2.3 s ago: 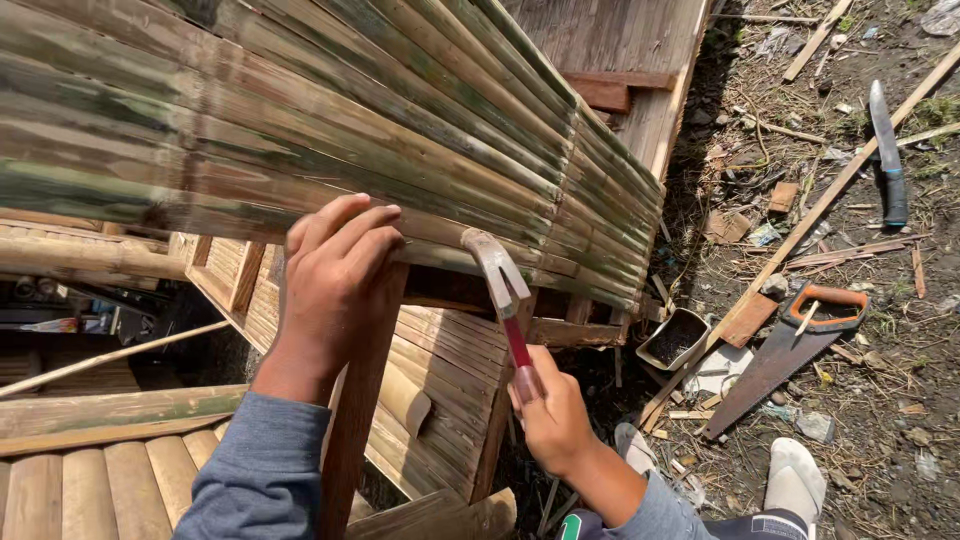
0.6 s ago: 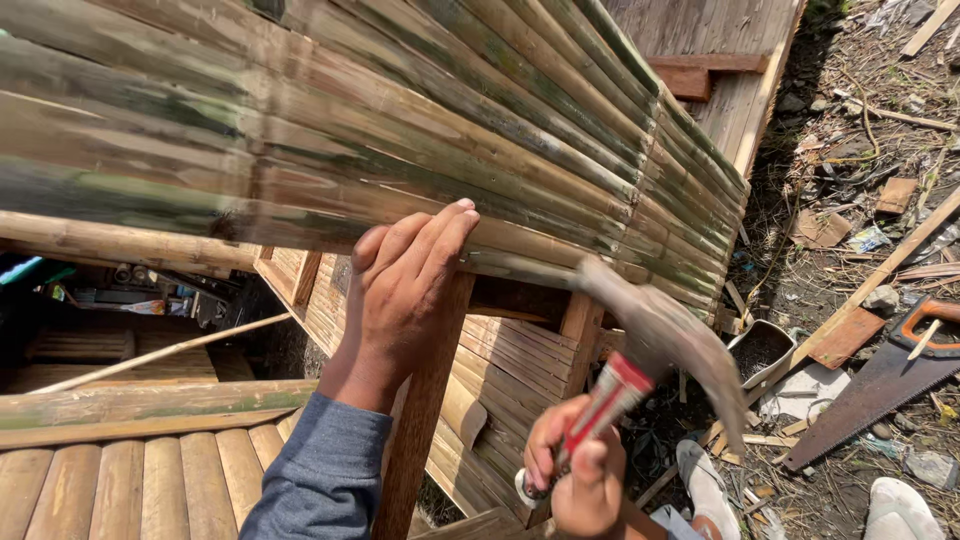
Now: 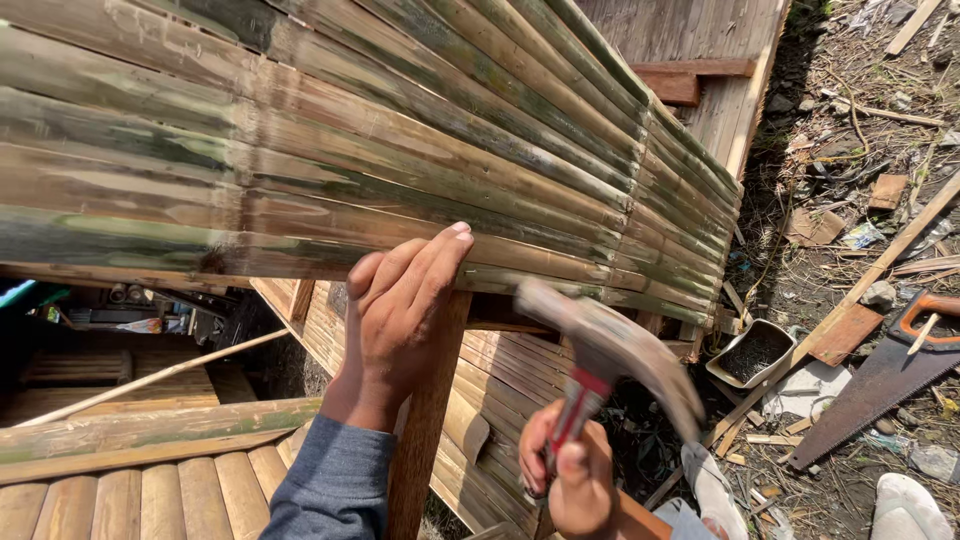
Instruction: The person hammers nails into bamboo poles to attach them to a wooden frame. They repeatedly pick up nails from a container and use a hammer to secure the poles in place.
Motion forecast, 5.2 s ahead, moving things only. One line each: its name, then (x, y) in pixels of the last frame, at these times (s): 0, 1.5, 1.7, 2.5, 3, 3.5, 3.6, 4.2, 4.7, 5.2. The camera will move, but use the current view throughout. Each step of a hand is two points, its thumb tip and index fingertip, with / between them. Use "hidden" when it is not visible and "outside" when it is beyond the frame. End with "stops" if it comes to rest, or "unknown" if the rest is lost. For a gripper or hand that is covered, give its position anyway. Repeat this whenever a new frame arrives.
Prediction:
red-handled claw hammer: (590, 378) (493, 344) (454, 349) (676, 396) (879, 486) outside outside (844, 326) (876, 329) (941, 346)
white plastic nail container: (750, 354) (750, 354) (750, 354) (750, 354) (750, 354) (750, 354) (750, 354) (750, 354) (750, 354) (721, 374)
left hand: (458, 272)/(465, 229) (355, 416)/(332, 383) (354, 419)/(336, 383) (355, 434)/(350, 408) outside (513, 305)/(520, 318) (513, 312)/(506, 315) (629, 313)/(616, 322) (718, 330)/(694, 320) (753, 381)/(752, 379)
right hand: (576, 452)/(535, 443) (570, 373)/(591, 364) (541, 380)/(567, 374) (724, 448)/(755, 441) outside outside outside (908, 332)/(912, 319) (939, 341)/(945, 341) outside

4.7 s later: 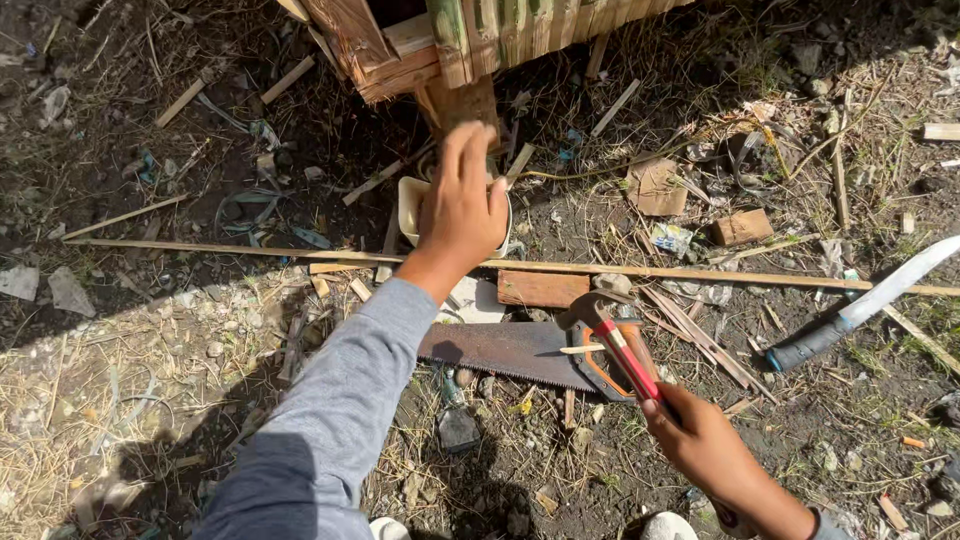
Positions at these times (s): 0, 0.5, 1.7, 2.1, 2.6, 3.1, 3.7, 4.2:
red-handled claw hammer: (618, 348) (633, 410) (632, 383) (598, 366) (636, 291) (548, 234) (493, 256) (479, 145)
white plastic nail container: (435, 214) (461, 266) (487, 389) (469, 399) (477, 367) stops
left hand: (495, 183)/(485, 136) (474, 292)/(475, 290) (490, 393)/(501, 378) (494, 394)/(489, 389) (407, 176)/(408, 165) (412, 69)/(407, 64) (421, 68)/(413, 67) (421, 72)/(417, 70)
right hand: (646, 404)/(648, 409) (662, 447)/(669, 443) (660, 432)/(672, 413) (631, 420)/(637, 401) (655, 330)/(658, 322) (574, 260)/(584, 235) (511, 225)/(527, 204) (512, 188)/(531, 182)

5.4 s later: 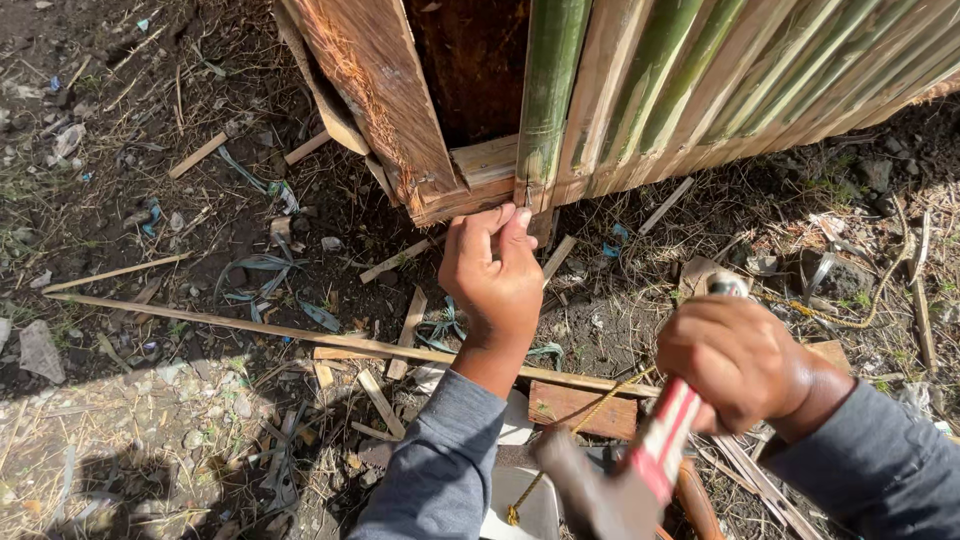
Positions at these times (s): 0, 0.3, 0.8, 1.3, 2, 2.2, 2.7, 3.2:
red-handled claw hammer: (654, 457) (671, 464) (650, 470) (591, 300) (650, 392) (658, 521) outside outside
white plastic nail container: (521, 507) (521, 507) (521, 507) (521, 507) (521, 507) (521, 507) (521, 523) (484, 533)
left hand: (515, 220)/(506, 218) (513, 219)/(502, 220) (514, 219)/(502, 218) (512, 221)/(503, 216) (525, 267)/(532, 236) (576, 371)/(589, 344) outside/(652, 522) outside
right hand: (646, 365)/(657, 341) (649, 351)/(658, 331) (645, 358)/(651, 335) (636, 311)/(673, 295) (724, 416)/(746, 406) outside/(756, 527) outside outside

